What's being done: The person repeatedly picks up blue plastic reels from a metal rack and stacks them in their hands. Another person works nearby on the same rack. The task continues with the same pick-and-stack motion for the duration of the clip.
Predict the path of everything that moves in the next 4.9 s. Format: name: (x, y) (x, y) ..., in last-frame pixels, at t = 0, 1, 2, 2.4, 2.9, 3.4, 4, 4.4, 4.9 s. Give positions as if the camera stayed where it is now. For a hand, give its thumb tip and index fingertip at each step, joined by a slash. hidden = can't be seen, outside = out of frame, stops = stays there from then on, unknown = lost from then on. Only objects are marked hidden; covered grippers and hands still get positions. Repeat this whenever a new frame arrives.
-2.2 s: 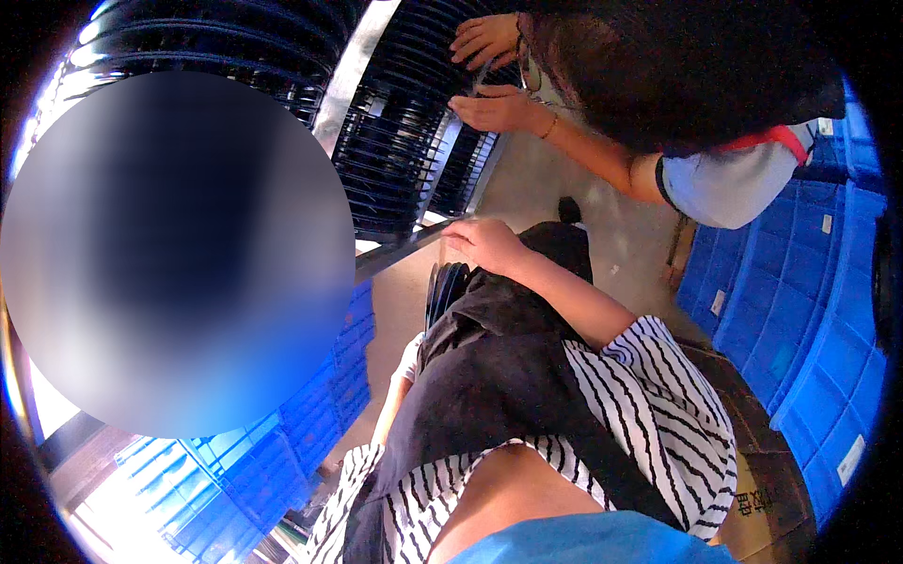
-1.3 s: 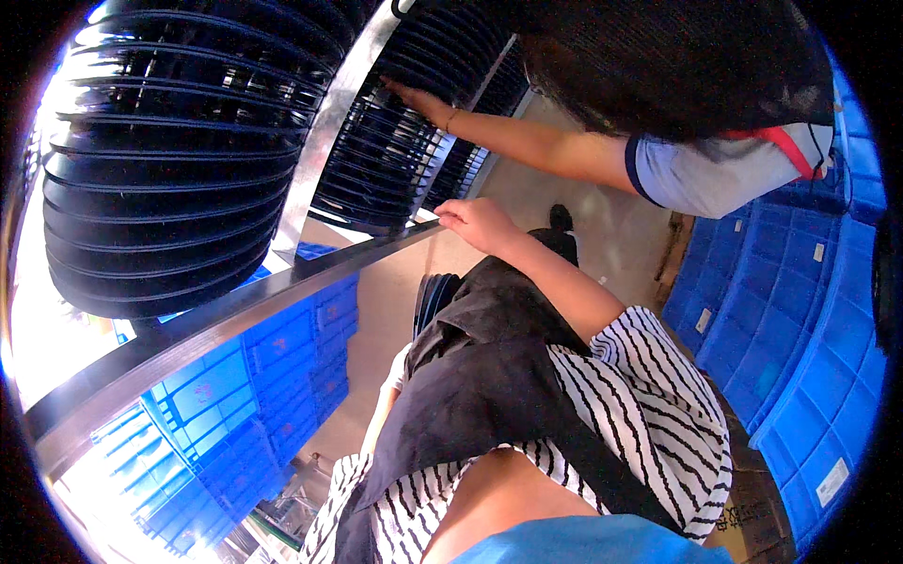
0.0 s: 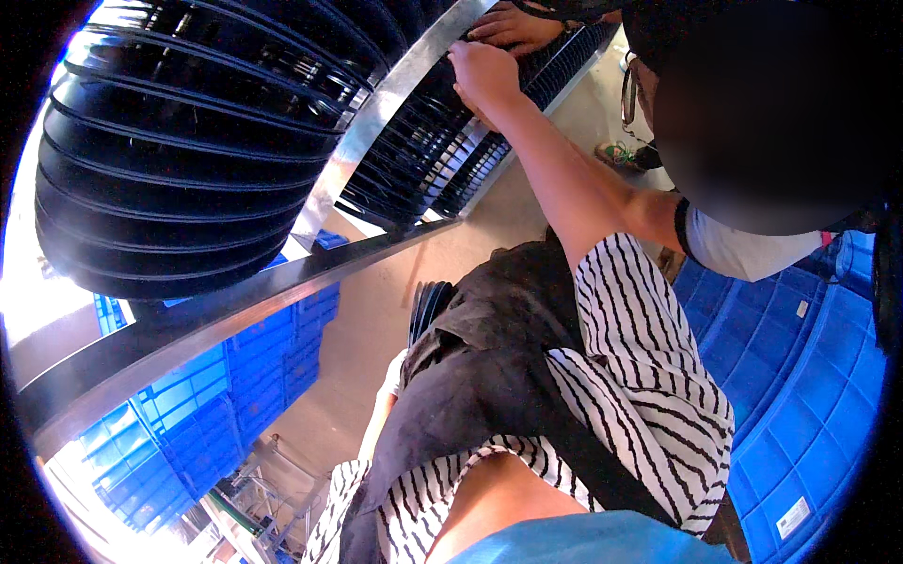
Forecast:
stack of small blue reels: (430, 310) (458, 284) hidden hidden hidden (475, 275) (462, 278) stops
large blue plastic reel: (430, 63) (563, 182) (553, 300) (557, 294) (570, 289) (556, 158) (493, 66) (471, 42) hidden
left hand: (408, 347)/(421, 350) (460, 295)/(450, 271) (476, 238)/(503, 234) (461, 251)/(486, 245) (477, 249)/(497, 243) (459, 278)/(472, 271) (448, 301)/(457, 297) (447, 298)/(461, 298) (446, 298)/(464, 303)
right hand: (453, 60)/(457, 52) (641, 227)/(636, 200) (629, 348)/(640, 292) (630, 348)/(626, 321) (616, 345)/(639, 310) (597, 214)/(600, 183) (517, 101)/(519, 71) (470, 56)/(469, 45) (488, 104)/(505, 79)

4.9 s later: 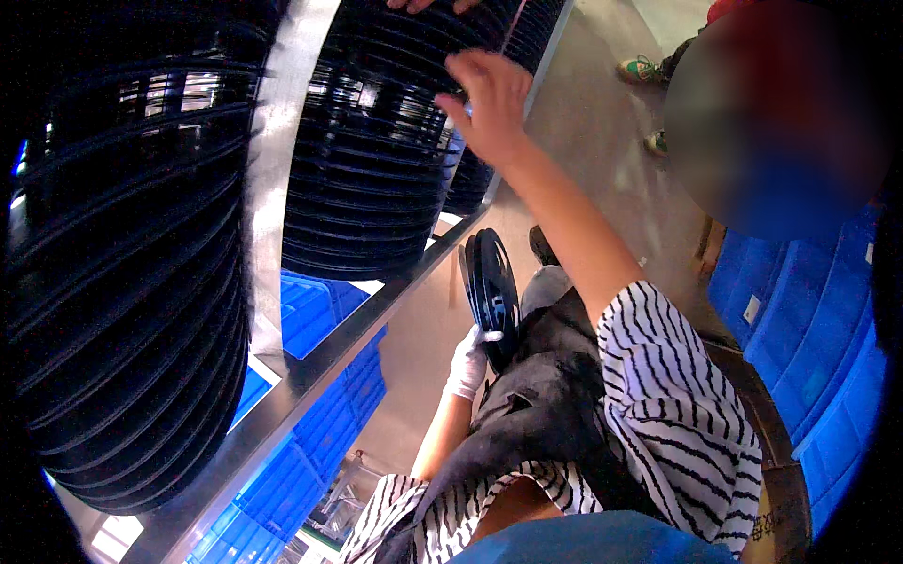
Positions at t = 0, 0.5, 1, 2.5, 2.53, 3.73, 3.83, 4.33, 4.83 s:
stack of small blue reels: (490, 298) (488, 297) (489, 309) (508, 298) (507, 299) (500, 282) (502, 276) (536, 265) (556, 253)
large blue plastic reel: hidden hidden hidden (416, 54) (414, 55) (530, 126) (582, 168) (585, 327) (598, 309)
left hand: (478, 325)/(499, 326) (485, 330)/(499, 329) (487, 347)/(500, 343) (512, 340)/(483, 304) (511, 339)/(481, 303) (506, 310)/(479, 275) (505, 298)/(480, 264) (515, 237)/(537, 231) (560, 249)/(579, 238)
right hand: (438, 104)/(442, 68) (359, 114)/(355, 84) (341, 106)/(331, 76) (479, 78)/(476, 70) (477, 78)/(474, 70) (610, 152)/(614, 136) (654, 198)/(660, 179) (632, 370)/(617, 367) (629, 339)/(653, 309)

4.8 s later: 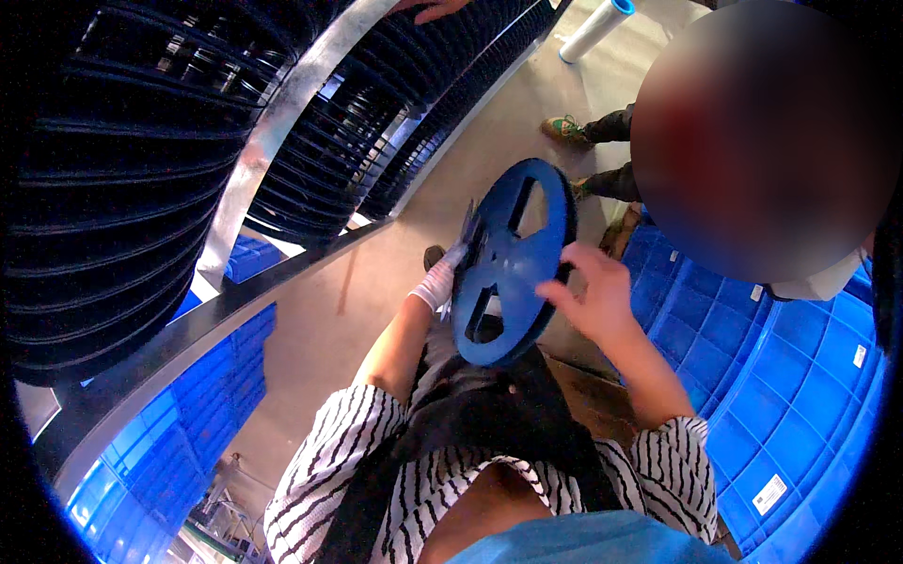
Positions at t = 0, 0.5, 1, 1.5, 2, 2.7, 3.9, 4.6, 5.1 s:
stack of small blue reels: (463, 247) (430, 242) (442, 194) (430, 169) (432, 190) (431, 191) (437, 209) (435, 213) (435, 224)
large blue plastic reel: (514, 262) (539, 155) (502, 112) (496, 123) (457, 84) (416, 40) hidden hidden hidden
left hand: (468, 241)/(483, 237) (441, 230)/(435, 210) (453, 169)/(443, 136) (435, 157)/(415, 128) (427, 171)/(411, 137) (424, 170)/(439, 147) (447, 202)/(430, 160) (450, 209)/(432, 168) (451, 236)/(437, 211)
right hand: (542, 285)/(560, 260) (635, 213)/(638, 192) (604, 170)/(605, 148) (591, 195)/(592, 172) (495, 107)/(498, 79) (424, 27)/(426, 17) (418, 75)/(439, 28) (403, 85)/(427, 36) (386, 110)/(388, 103)

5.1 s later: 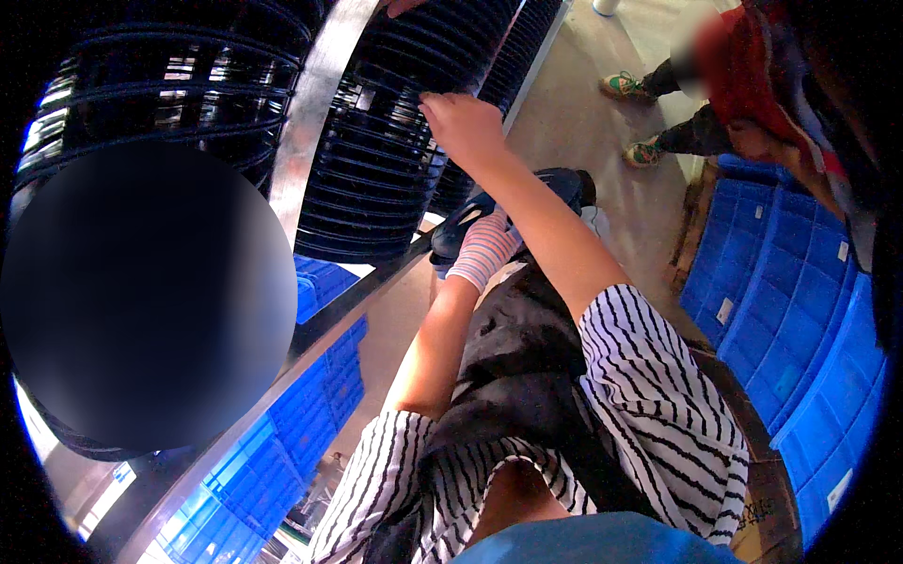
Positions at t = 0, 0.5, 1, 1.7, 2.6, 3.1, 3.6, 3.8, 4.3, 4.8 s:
stack of small blue reels: (508, 216) (513, 228) (519, 227) (512, 235) (502, 238) (507, 249) (497, 275) (493, 275) (497, 271) (513, 257)
large blue plastic reel: (392, 87) (453, 90) (513, 124) (410, 67) hidden hidden hidden hidden hidden hidden
large blue plastic reel: hidden hidden hidden hidden (385, 71) (386, 141) (366, 133) (365, 133) (386, 135) (572, 203)
left hand: (526, 227)/(508, 200) (533, 228)/(511, 185) (531, 229)/(507, 188) (524, 251)/(517, 240) (527, 256)/(522, 244) (536, 270)/(538, 254) (525, 288)/(517, 268) (522, 285)/(510, 261) (526, 280)/(507, 246) (507, 257)/(497, 232)
right hand: (426, 110)/(428, 102) (546, 143)/(546, 127) (602, 178)/(600, 166) (461, 92)/(466, 81) (425, 79)/(422, 68) (449, 163)/(442, 153) (404, 149)/(399, 132) (403, 147)/(401, 135) (439, 149)/(437, 138) (627, 259)/(616, 249)

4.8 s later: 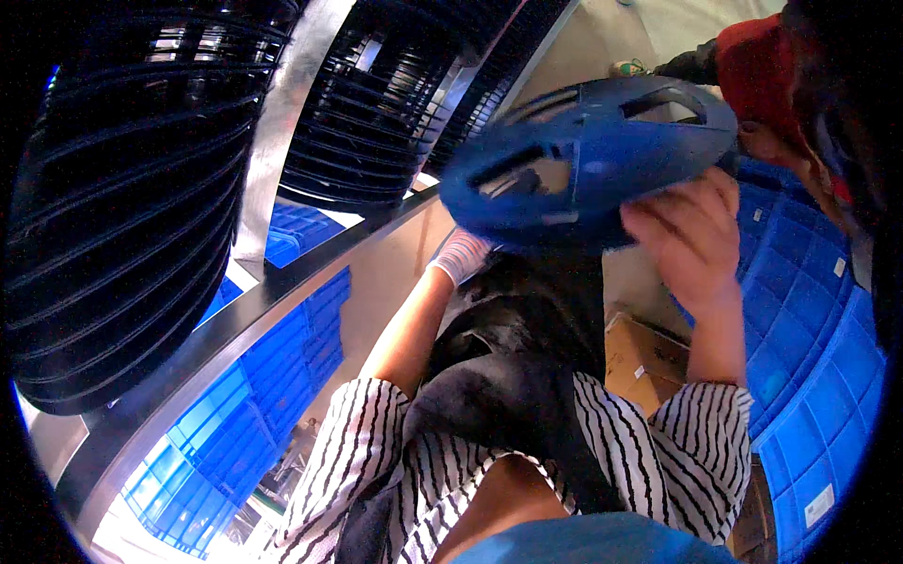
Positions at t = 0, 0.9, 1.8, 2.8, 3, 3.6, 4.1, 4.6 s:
stack of small blue reels: (511, 226) (493, 242) (481, 230) (478, 228) (480, 232) (478, 240) (479, 258) (475, 250)
large blue plastic reel: (586, 158) (551, 221) (417, 27) outside hidden hidden hidden hidden
left hand: (505, 225)/(496, 199) (479, 191)/(524, 193) (453, 224)/(472, 221) (452, 227)/(470, 223) (454, 229)/(468, 228) (455, 232)/(474, 231) (456, 244)/(473, 237) (449, 245)/(463, 236)
right hand: (641, 226)/(631, 212) (582, 230)/(606, 213) (481, 77)/(478, 60) (425, 30)/(439, 19) (425, 22)/(430, 13) (435, 89)/(435, 70) (351, 53)/(356, 28) (338, 41)/(351, 36)

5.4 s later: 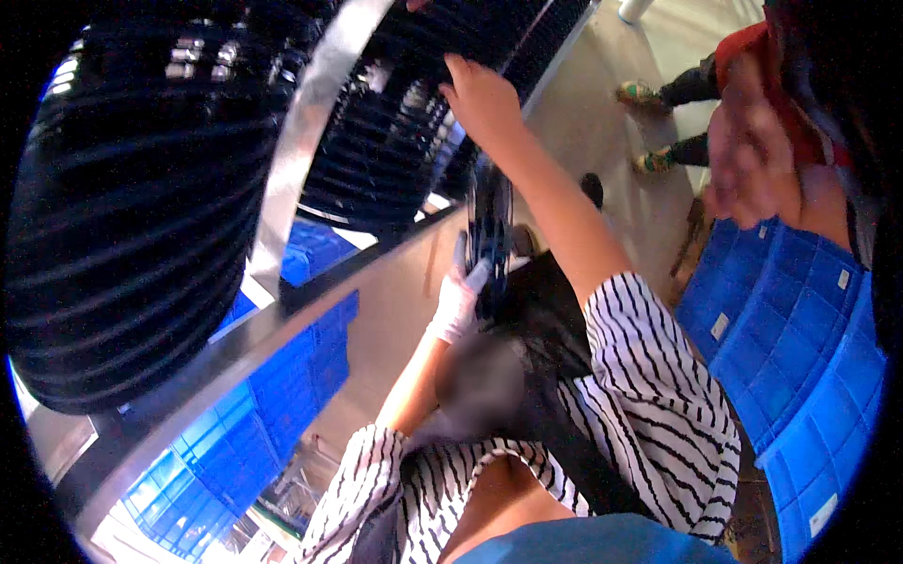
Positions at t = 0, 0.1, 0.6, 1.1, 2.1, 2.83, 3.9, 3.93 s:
stack of small blue reels: (488, 240) (495, 231) (499, 240) (519, 230) (508, 226) (514, 259) (541, 274) (541, 275)
small dark blue reel: (423, 61) (427, 60) (588, 197) (564, 206) (593, 216) (577, 218) (581, 235) (579, 235)
left hand: (489, 258)/(465, 231) (491, 257)/(467, 227) (511, 252)/(484, 212) (538, 243)/(509, 204) (519, 220)/(463, 199) (521, 287)/(525, 276) (526, 295)/(536, 267) (523, 296)/(533, 268)
right hand: (443, 85)/(448, 65) (439, 69)/(448, 55) (620, 241)/(624, 219) (545, 247)/(556, 234) (618, 240)/(627, 201) (591, 248)/(567, 230) (588, 253)/(577, 248) (593, 251)/(584, 245)

